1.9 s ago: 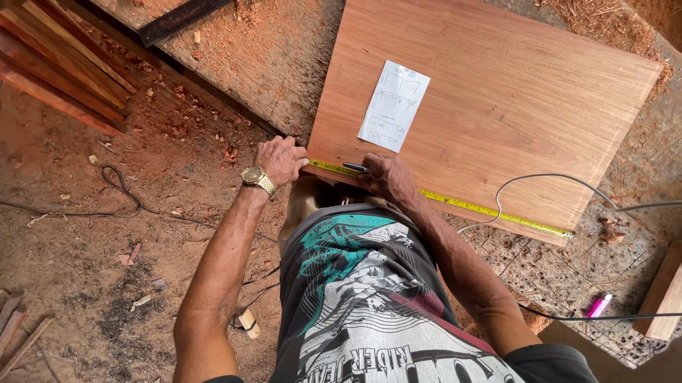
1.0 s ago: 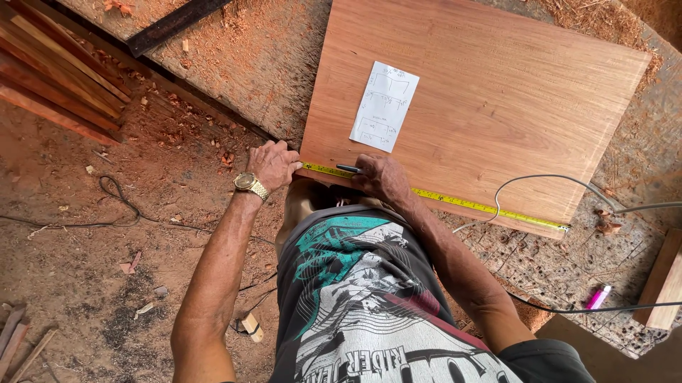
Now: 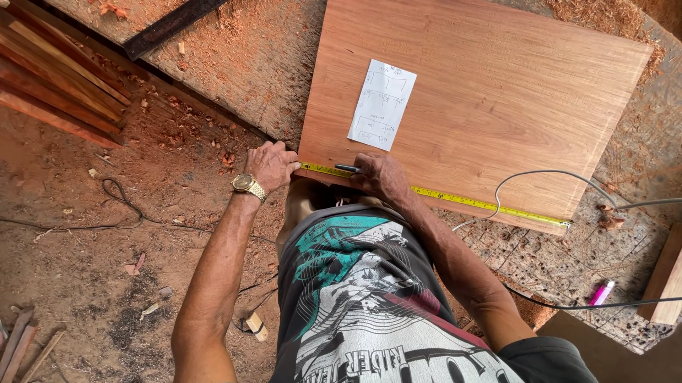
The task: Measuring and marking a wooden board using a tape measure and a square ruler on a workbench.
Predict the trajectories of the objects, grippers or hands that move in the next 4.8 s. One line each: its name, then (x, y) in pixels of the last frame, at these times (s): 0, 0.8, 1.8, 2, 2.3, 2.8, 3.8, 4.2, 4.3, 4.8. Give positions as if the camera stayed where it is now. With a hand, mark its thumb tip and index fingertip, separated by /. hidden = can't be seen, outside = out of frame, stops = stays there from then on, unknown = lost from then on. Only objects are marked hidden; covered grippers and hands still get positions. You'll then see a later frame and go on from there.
yellow tape measure: (426, 193) (439, 202) stops
black marker pen: (347, 168) (350, 117) stops
right hand: (352, 179)/(363, 170) (352, 126)/(376, 87) (361, 126)/(386, 88) (360, 127)/(386, 89) (359, 127)/(390, 88) (358, 129)/(387, 90) (358, 130)/(379, 90) (358, 128)/(391, 91) stops

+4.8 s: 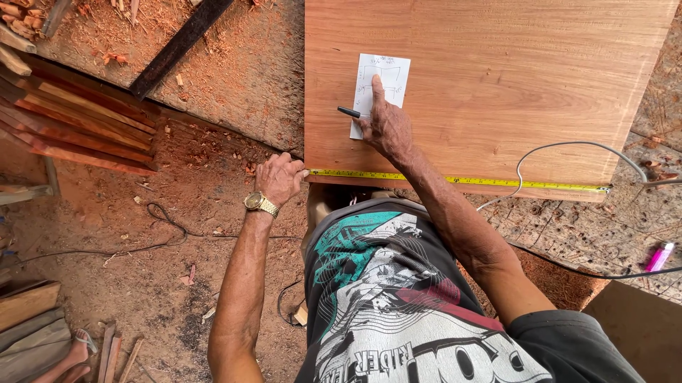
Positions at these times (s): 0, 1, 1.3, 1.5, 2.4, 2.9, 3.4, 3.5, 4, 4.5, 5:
black marker pen: (350, 113) (350, 113) (350, 113) (350, 113) (353, 113) (353, 112) (353, 113) (353, 113) (354, 113) (358, 111) (363, 105)
right hand: (357, 120)/(380, 74) (354, 120)/(373, 74) (356, 122)/(368, 76) (356, 122)/(368, 76) (360, 121)/(380, 74) (360, 121)/(382, 76) (359, 122)/(381, 76) (359, 122)/(381, 76) (358, 122)/(382, 77) (359, 121)/(391, 75) (361, 120)/(395, 75)

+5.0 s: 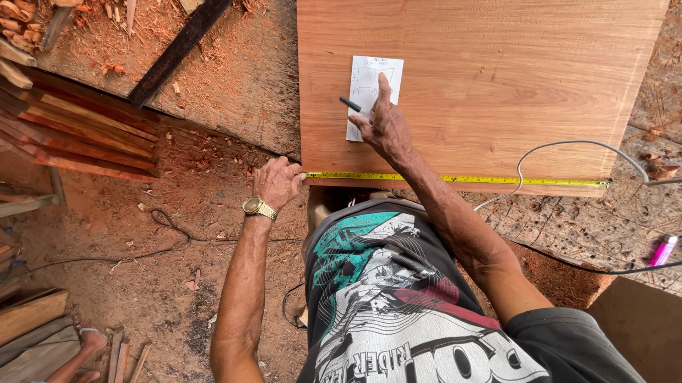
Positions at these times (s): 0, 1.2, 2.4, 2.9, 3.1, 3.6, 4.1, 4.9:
yellow tape measure: (452, 179) (433, 172) (436, 170) (441, 170) (441, 168) (444, 170) (441, 169) (422, 159)
black marker pen: (353, 105) (351, 104) (353, 148) (360, 101) (358, 100) (353, 137) (507, 142) (602, 157)
left hand: (303, 174)/(298, 171) (298, 173)/(294, 170) (296, 172)/(289, 170) (296, 173)/(290, 171) (298, 173)/(291, 172) (297, 173)/(291, 172) (298, 172)/(291, 171) (288, 172)/(282, 169)
right hand: (352, 120)/(384, 73) (356, 115)/(384, 73) (362, 145)/(366, 115) (363, 110)/(381, 70) (364, 111)/(376, 71) (363, 139)/(363, 119) (488, 144)/(508, 144) (581, 145)/(596, 149)

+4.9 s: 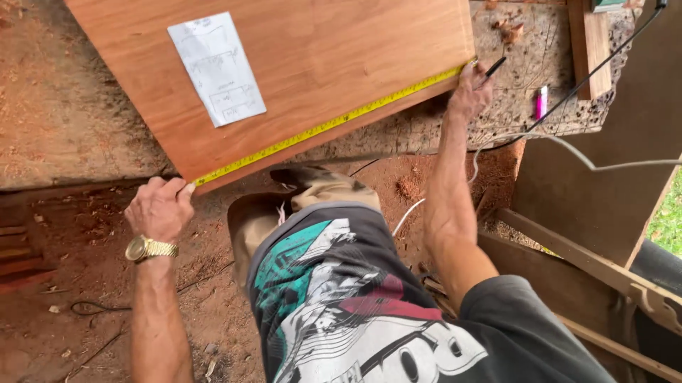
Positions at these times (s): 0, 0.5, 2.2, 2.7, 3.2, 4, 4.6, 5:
yellow tape measure: (330, 124) (348, 118) (345, 121) (325, 123) (355, 111) (352, 110) (355, 110) (346, 114)
black marker pen: (493, 68) (511, 62) hidden hidden hidden (504, 57) (497, 52) hidden
left hand: (191, 186)/(184, 185) (210, 172)/(201, 175) (228, 169)/(221, 169) (230, 162)/(224, 162) (217, 166)/(214, 168) (211, 167)/(198, 165) (208, 171)/(205, 165) (196, 176)/(191, 172)

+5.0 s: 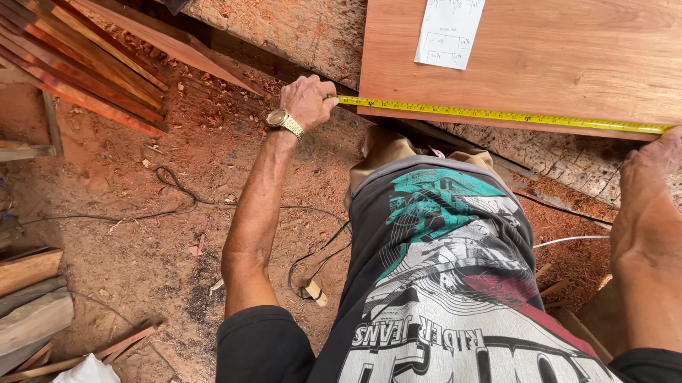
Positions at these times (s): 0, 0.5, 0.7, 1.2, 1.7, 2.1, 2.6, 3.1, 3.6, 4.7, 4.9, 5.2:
left hand: (336, 101)/(332, 96) (337, 104)/(329, 99) (340, 105)/(330, 98) (340, 105)/(329, 98) (342, 103)/(331, 97) (344, 103)/(332, 97) (345, 100)/(333, 95) (345, 99)/(339, 95) (345, 105)/(342, 99) (354, 103)/(340, 98) stops
right hand: outside/(667, 123) outside/(661, 118) (681, 120)/(661, 119) outside/(660, 125) (681, 124)/(660, 127) (677, 126)/outside (681, 124)/(669, 133) (677, 117)/(661, 130) (677, 122)/(655, 126) outside/(664, 106) outside/(662, 111) (670, 122)/(661, 127)

